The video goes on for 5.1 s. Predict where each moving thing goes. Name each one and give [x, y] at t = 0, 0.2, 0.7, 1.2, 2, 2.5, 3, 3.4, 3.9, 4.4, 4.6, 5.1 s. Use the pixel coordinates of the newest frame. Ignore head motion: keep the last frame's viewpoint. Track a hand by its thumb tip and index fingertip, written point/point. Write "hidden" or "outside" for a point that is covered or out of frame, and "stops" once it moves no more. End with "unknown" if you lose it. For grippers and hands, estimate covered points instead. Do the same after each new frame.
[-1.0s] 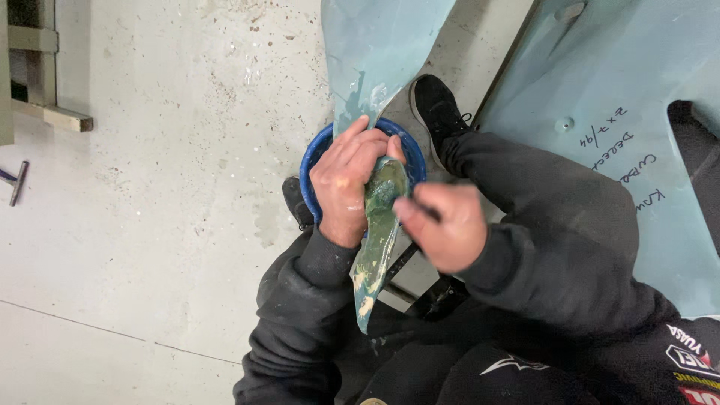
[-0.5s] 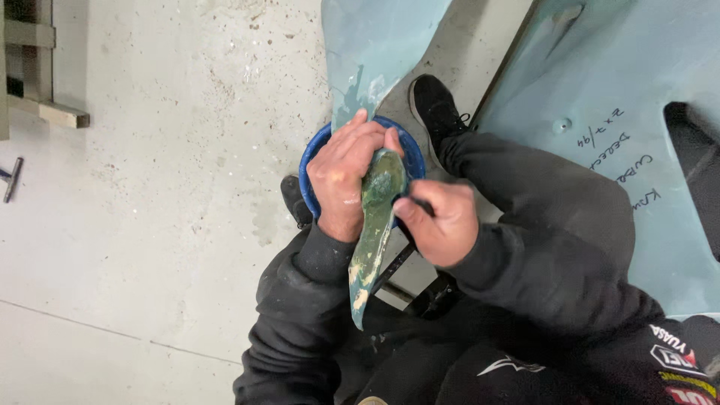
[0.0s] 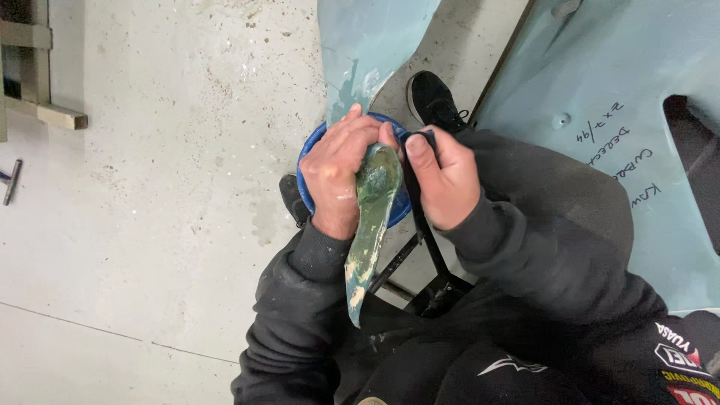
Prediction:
small dark cylindrical sanding tool: [417, 141] [435, 148] [410, 166] [423, 156] [415, 188] [417, 185] [422, 172] [407, 205] [408, 200] [417, 189] [415, 200] [419, 199]
left hand: [386, 119]/[388, 139] [387, 119]/[387, 139] [386, 119]/[388, 139] [393, 124]/[390, 140] [387, 121]/[390, 139] [391, 122]/[392, 140] [393, 127]/[392, 142] [388, 124]/[386, 140] [385, 127]/[385, 143] [387, 132]/[387, 149] stops
right hand: [420, 134]/[410, 162] [428, 150]/[415, 158] [402, 158]/[405, 181] [409, 139]/[426, 172] [399, 171]/[423, 202] [402, 169]/[419, 204] [395, 157]/[436, 192] [383, 194]/[413, 215] [386, 189]/[423, 213] [392, 177]/[428, 208] [385, 192]/[426, 220] [388, 192]/[424, 214]

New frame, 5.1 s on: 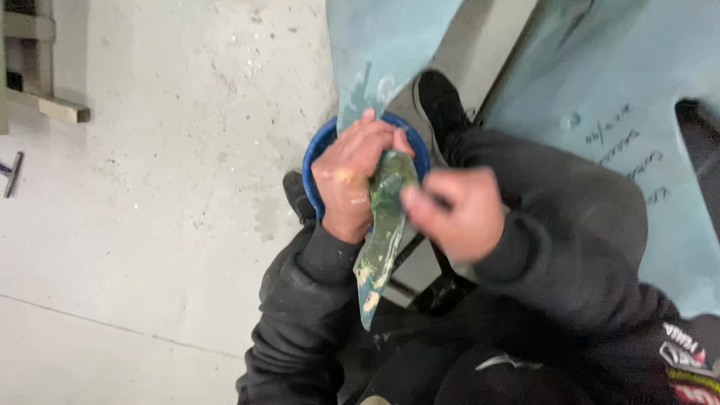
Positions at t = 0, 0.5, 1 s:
small dark cylindrical sanding tool: [432, 199] [437, 180] [433, 181]
right hand: [401, 192]/[436, 215] [412, 169]/[448, 204] [411, 168]/[439, 202]

